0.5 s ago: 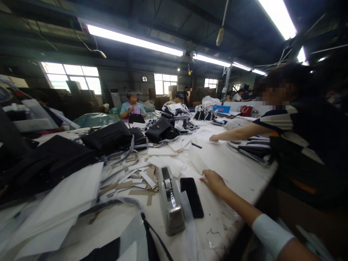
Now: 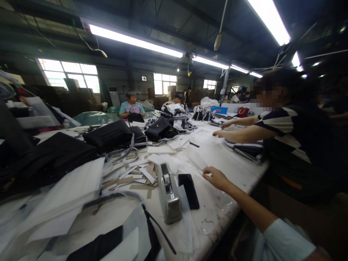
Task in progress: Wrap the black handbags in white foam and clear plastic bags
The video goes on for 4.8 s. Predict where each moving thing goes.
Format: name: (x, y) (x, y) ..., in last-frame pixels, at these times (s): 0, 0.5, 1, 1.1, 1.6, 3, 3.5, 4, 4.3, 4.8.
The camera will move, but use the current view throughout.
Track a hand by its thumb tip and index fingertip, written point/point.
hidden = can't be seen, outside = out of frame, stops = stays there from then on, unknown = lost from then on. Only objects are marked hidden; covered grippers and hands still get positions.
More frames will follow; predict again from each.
black handbag with white foam wrapping: (109, 243) outside (80, 256) (83, 260) outside outside outside stops
long translucent wrapping strip: (198, 164) (184, 221) outside outside outside hidden hidden hidden outside outside
right hand: (204, 174)/(203, 176) (191, 223)/(188, 221) outside outside outside unknown

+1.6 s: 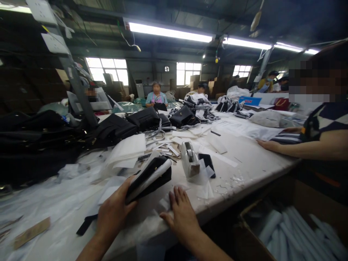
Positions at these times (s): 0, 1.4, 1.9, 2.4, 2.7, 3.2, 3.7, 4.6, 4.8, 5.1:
black handbag with white foam wrapping: (141, 186) (131, 195) (131, 210) stops
long translucent wrapping strip: (162, 209) hidden hidden hidden (176, 227) (176, 227) (149, 172) (154, 176) (156, 177) (155, 179)
left hand: (129, 197)/(132, 177) (126, 212)/(139, 197) unknown

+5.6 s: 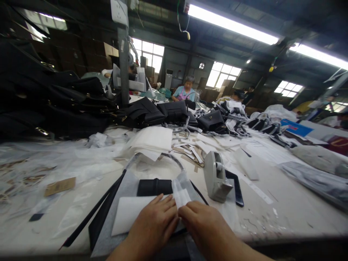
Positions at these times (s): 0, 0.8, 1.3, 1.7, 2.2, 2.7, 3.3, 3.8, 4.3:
long translucent wrapping strip: (181, 194) (185, 209) (188, 217) (185, 211) (182, 210) (184, 212) (191, 245) (194, 246) (187, 212)
left hand: (177, 218)/(185, 210) (182, 231)/(185, 213) (176, 228)/(185, 215) (184, 230)/(182, 213) (175, 221)/(179, 212) (175, 222)/(185, 214) (174, 221)/(184, 215) (177, 218)/(186, 215) (175, 221)/(184, 210)
right hand: (187, 218)/(183, 221) outside/(191, 255) (195, 223)/(187, 216) (185, 218)/(184, 214) (189, 219)/(187, 210) (208, 242)/(200, 229) outside outside (189, 213)/(183, 209)

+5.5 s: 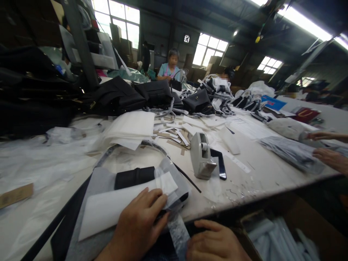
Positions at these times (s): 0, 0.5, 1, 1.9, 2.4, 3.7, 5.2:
long translucent wrapping strip: (171, 207) (171, 203) (171, 202) (172, 201) (173, 198) (175, 214) (165, 183)
left hand: (163, 209)/(169, 199) (167, 212)/(167, 197) (161, 205)/(167, 200) (162, 206)/(171, 197) (165, 207)/(173, 200) (156, 218)/(175, 208) (162, 207)/(166, 199)

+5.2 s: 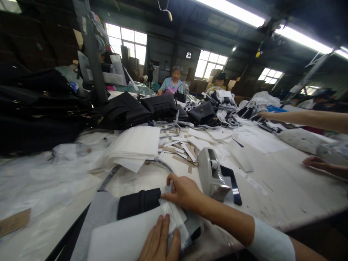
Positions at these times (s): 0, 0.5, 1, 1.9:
piece of clear tape: hidden (224, 178) (228, 174) (229, 218)
right hand: (164, 197)/(168, 185) (228, 176)/(225, 181) (230, 174)/(226, 178) (229, 209)/(228, 214)

